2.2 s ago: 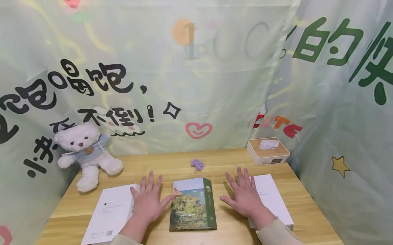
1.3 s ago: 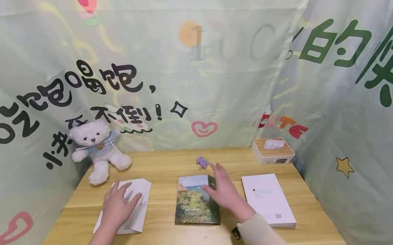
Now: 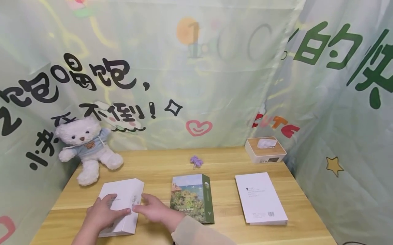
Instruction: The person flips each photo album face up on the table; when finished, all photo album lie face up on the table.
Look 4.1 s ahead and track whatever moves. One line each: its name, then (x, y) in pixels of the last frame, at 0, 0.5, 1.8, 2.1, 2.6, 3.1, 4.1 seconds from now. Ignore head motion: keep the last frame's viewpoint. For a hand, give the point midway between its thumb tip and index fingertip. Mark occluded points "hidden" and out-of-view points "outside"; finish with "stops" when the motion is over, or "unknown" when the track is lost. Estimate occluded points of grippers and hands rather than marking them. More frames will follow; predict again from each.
white photo album: (118, 207) (117, 208) (123, 208) (123, 207) (124, 208) (126, 209) (127, 206)
left hand: (124, 204) (121, 203) (127, 201) (127, 200) (127, 199) (129, 198) (126, 193)
right hand: (139, 202) (139, 209) (138, 210) (138, 209) (139, 208) (146, 203) (138, 202)

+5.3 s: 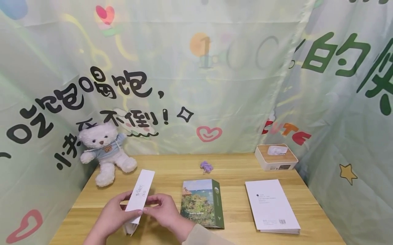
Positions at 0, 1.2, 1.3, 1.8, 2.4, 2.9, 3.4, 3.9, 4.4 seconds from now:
white photo album: (139, 201) (138, 201) (138, 200) (138, 200) (136, 202) (133, 204) stops
left hand: (141, 203) (127, 203) (126, 202) (122, 205) (121, 210) (120, 212) (118, 212) (143, 192) (183, 198)
right hand: (146, 207) (153, 209) (154, 209) (155, 213) (154, 214) (148, 220) (146, 225) (176, 199) (216, 195)

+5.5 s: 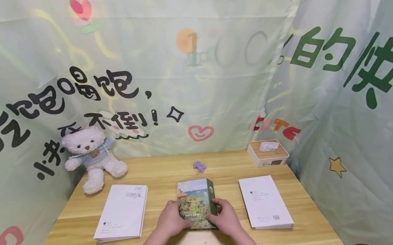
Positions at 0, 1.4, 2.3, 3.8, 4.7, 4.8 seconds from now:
green landscape-cover photo album: (196, 203) (202, 200) (204, 199) (199, 199) (196, 199) (196, 199)
left hand: (190, 214) (199, 213) (202, 204) (204, 201) (197, 202) (195, 201)
right hand: (213, 209) (217, 199) (220, 197) (210, 198) (207, 206) (208, 206)

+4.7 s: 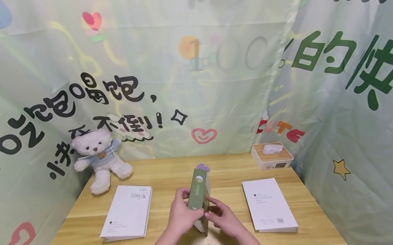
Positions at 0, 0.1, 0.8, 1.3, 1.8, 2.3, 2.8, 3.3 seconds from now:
left hand: (200, 202) (198, 202) (194, 204) (191, 207) (192, 212) (190, 210) (190, 200) (234, 206)
right hand: (210, 207) (211, 208) (212, 210) (214, 211) (215, 211) (218, 209) (233, 205) (273, 197)

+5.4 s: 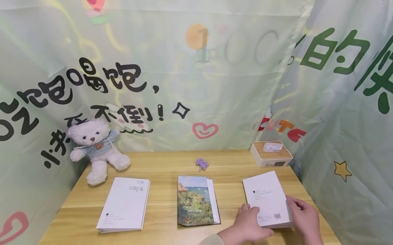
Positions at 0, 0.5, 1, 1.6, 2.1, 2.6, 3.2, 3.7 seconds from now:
white photo album: (267, 199) (268, 196) (269, 195) (264, 194) (255, 195) (260, 199) (264, 203) (265, 202)
left hand: (271, 225) (270, 218) (279, 211) (274, 208) (268, 209) (266, 216) (262, 222) unknown
right hand: (294, 198) (294, 195) (285, 196) (279, 202) (270, 204) (277, 207) (280, 209) (280, 209)

